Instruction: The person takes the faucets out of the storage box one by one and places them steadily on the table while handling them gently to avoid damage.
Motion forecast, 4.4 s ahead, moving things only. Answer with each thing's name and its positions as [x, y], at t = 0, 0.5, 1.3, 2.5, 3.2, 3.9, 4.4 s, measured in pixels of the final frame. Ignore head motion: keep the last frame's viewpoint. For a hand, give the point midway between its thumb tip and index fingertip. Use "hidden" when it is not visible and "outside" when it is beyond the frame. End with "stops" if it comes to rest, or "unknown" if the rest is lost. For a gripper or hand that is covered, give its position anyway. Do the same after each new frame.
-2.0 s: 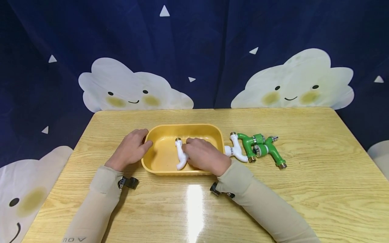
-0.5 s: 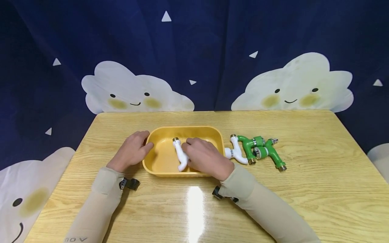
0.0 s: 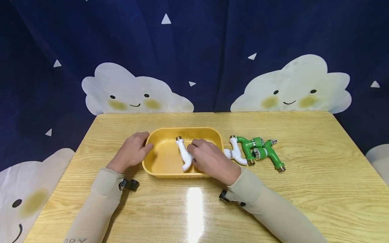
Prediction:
white faucet with gray handle: [185, 155] [189, 155] [194, 153] [205, 150] [215, 149] [225, 148] [229, 148]
right hand: [193, 156] [197, 156] [202, 153] [213, 151] [224, 150] [233, 150] [237, 149]

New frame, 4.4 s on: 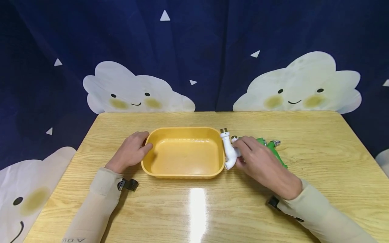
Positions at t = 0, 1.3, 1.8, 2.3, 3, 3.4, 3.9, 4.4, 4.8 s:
white faucet with gray handle: [230, 149] [237, 148] [240, 144] [246, 141] [249, 140] [253, 138] [259, 136] [264, 134] [266, 133]
right hand: [238, 150] [245, 148] [249, 145] [254, 142] [257, 141] [261, 140] [266, 137] [270, 136] [273, 135]

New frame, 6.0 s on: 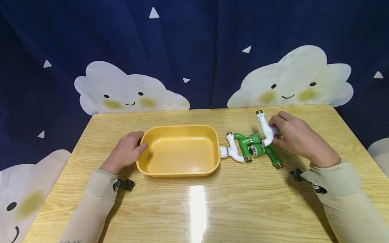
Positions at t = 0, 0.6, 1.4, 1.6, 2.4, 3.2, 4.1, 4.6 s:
white faucet with gray handle: [267, 130] [270, 130] [273, 131] [275, 132] [277, 133] [279, 134] stops
right hand: [272, 133] [275, 133] [279, 135] [280, 136] [283, 136] [285, 137] stops

